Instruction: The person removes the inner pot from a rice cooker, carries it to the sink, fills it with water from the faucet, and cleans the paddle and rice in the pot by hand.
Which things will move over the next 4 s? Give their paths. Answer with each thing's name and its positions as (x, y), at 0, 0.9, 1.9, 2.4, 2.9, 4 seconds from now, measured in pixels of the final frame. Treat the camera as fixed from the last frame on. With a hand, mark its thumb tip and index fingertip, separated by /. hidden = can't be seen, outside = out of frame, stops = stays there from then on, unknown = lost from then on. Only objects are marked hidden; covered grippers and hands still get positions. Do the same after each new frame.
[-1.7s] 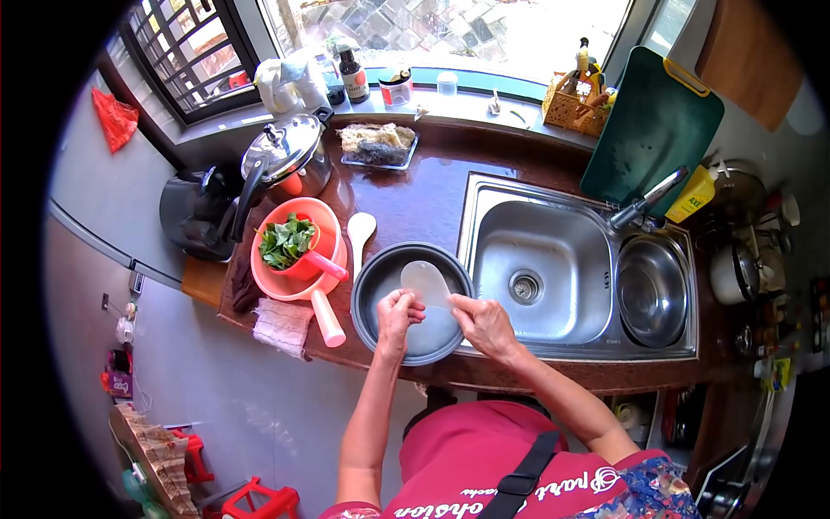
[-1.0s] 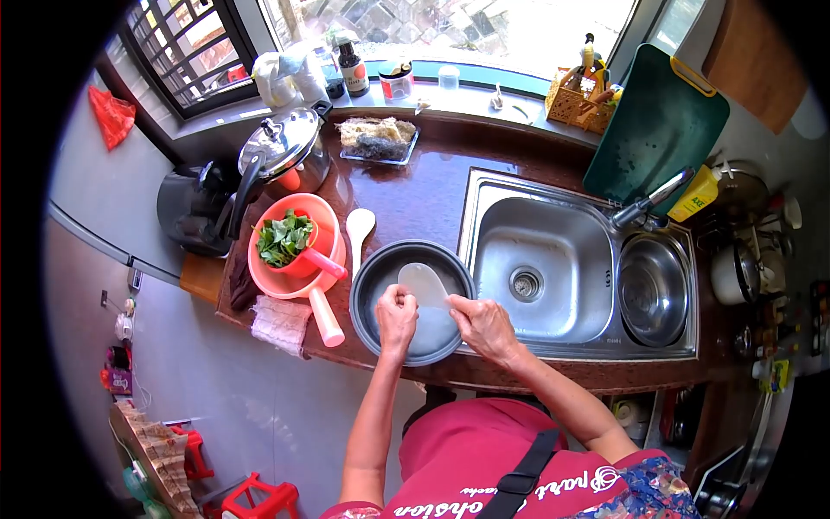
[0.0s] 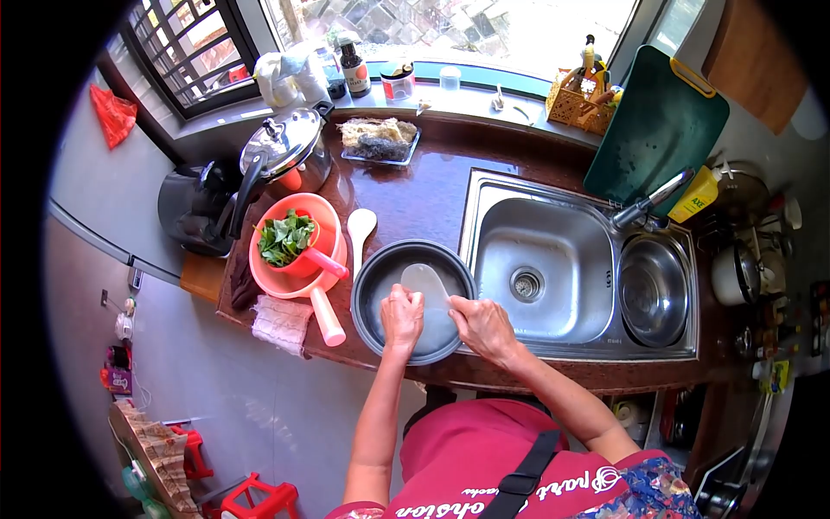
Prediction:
translucent white rice paddle: (428, 288) (436, 297) (432, 309) (424, 318) (423, 317) (438, 289)
left hand: (410, 293)/(407, 298) (425, 297)/(419, 281) (418, 290)/(413, 285) (418, 301)/(396, 295) (415, 299)/(397, 292) (415, 277)/(422, 281)
right hand: (456, 311)/(457, 308) (466, 306)/(471, 310) (458, 317)/(449, 315) (450, 325)/(441, 321) (448, 326)/(438, 321) (471, 298)/(471, 302)

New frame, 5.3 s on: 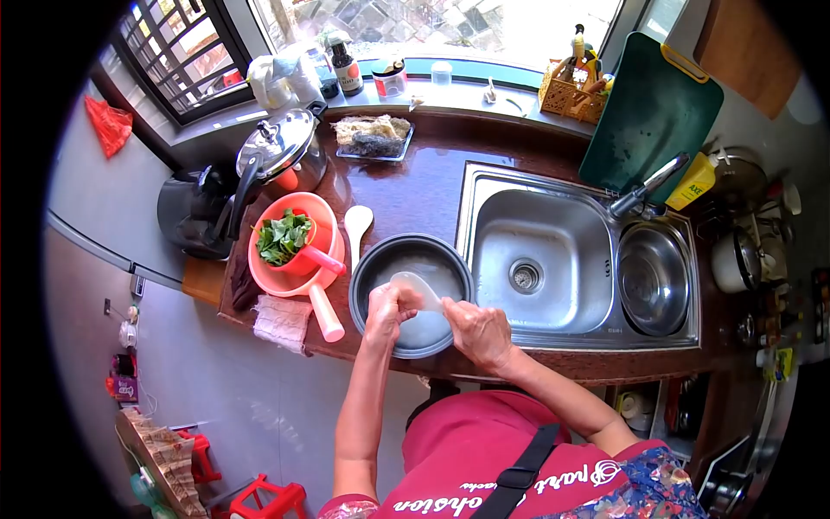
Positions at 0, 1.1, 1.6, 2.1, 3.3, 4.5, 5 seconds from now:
translucent white rice paddle: (420, 292) (422, 286) (431, 292) (425, 298) (431, 282) (396, 286) (416, 315)
left hand: (402, 285)/(411, 290) (406, 291)/(414, 295) (415, 283)/(411, 272) (399, 290)/(409, 282) (410, 295)/(413, 295) (406, 314)/(400, 327) (397, 312)/(394, 325)
right hand: (455, 315)/(449, 304) (457, 312)/(451, 301) (457, 312)/(458, 308) (458, 318)/(451, 304) (473, 301)/(457, 281) (416, 287)/(417, 288) (443, 316)/(441, 314)

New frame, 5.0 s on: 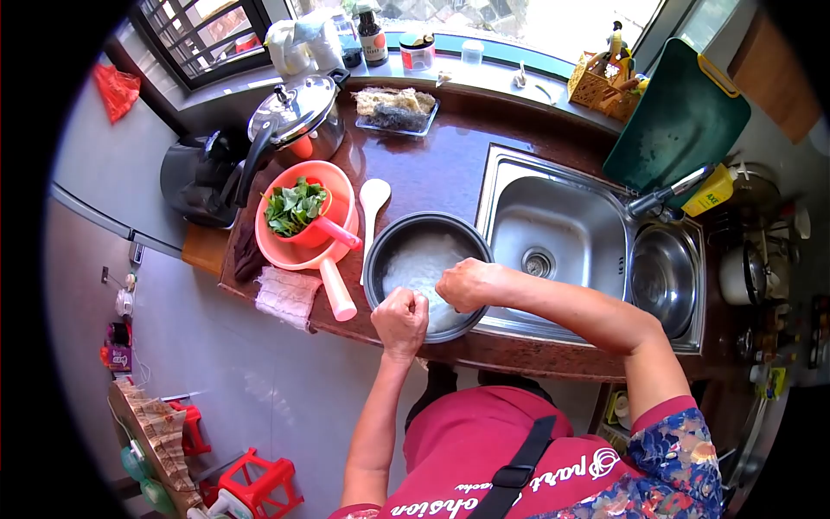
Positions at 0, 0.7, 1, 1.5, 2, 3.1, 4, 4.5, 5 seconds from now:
translucent white rice paddle: (434, 298) (407, 258) (444, 266) (428, 292) (425, 241) (426, 287) hidden hidden (405, 280)
right hand: (462, 301)/(460, 299) (439, 252)/(440, 252) (465, 264)/(464, 263) (434, 294)/(444, 304) (455, 252)/(458, 255) (448, 288)/(450, 287) (455, 302)/(458, 300) (445, 299)/(448, 299) (430, 289)/(433, 286)

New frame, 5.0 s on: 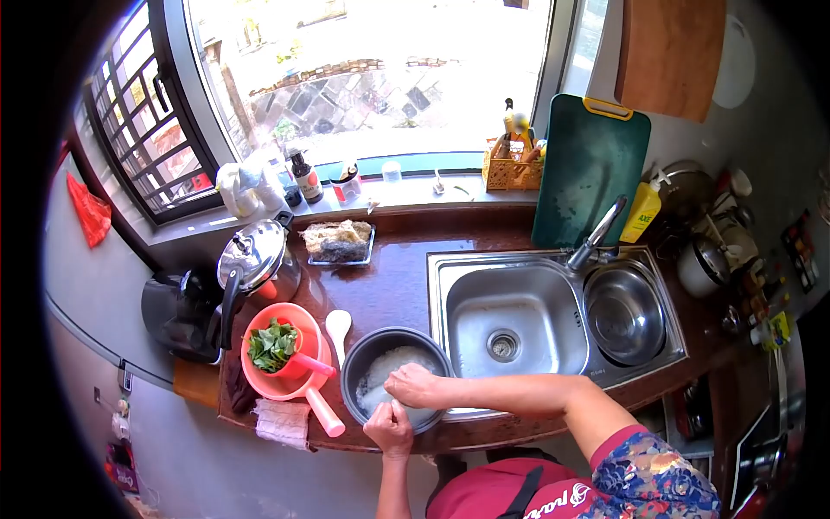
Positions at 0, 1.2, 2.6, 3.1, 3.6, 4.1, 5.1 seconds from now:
translucent white rice paddle: (379, 393) (406, 404) hidden hidden (393, 355) (399, 360) (395, 365)
right hand: (402, 395)/(404, 393) (416, 407)/(416, 401) (427, 376)/(425, 371) (391, 390)/(401, 398) (428, 357)/(428, 357) (428, 371)/(429, 368) (407, 348)/(408, 344)

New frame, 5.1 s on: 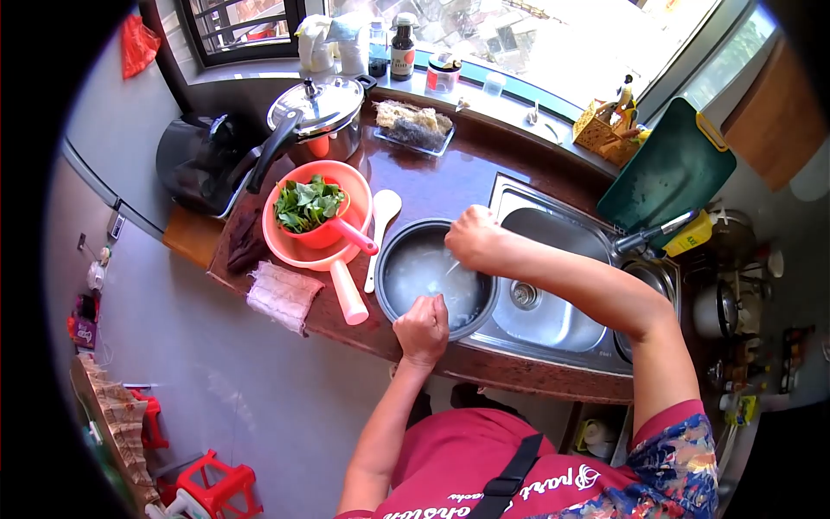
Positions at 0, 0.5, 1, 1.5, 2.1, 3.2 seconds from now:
translucent white rice paddle: (453, 265) (459, 219) (470, 265) (472, 197) (455, 201) (455, 201)
dark gray rice cooker inner pot: (436, 279) (436, 278) (439, 274) (444, 273) (474, 255) (458, 301)
left hand: (439, 297)/(435, 312) (441, 300)/(440, 299) (448, 297)/(443, 302) (447, 296)/(445, 296) (444, 306)/(441, 287) (438, 346)/(422, 322)
right hand: (472, 251)/(473, 249) (494, 253)/(494, 254) (497, 292)/(494, 273) (490, 220)/(487, 202) (517, 276)/(515, 257) (493, 346)/(499, 345)

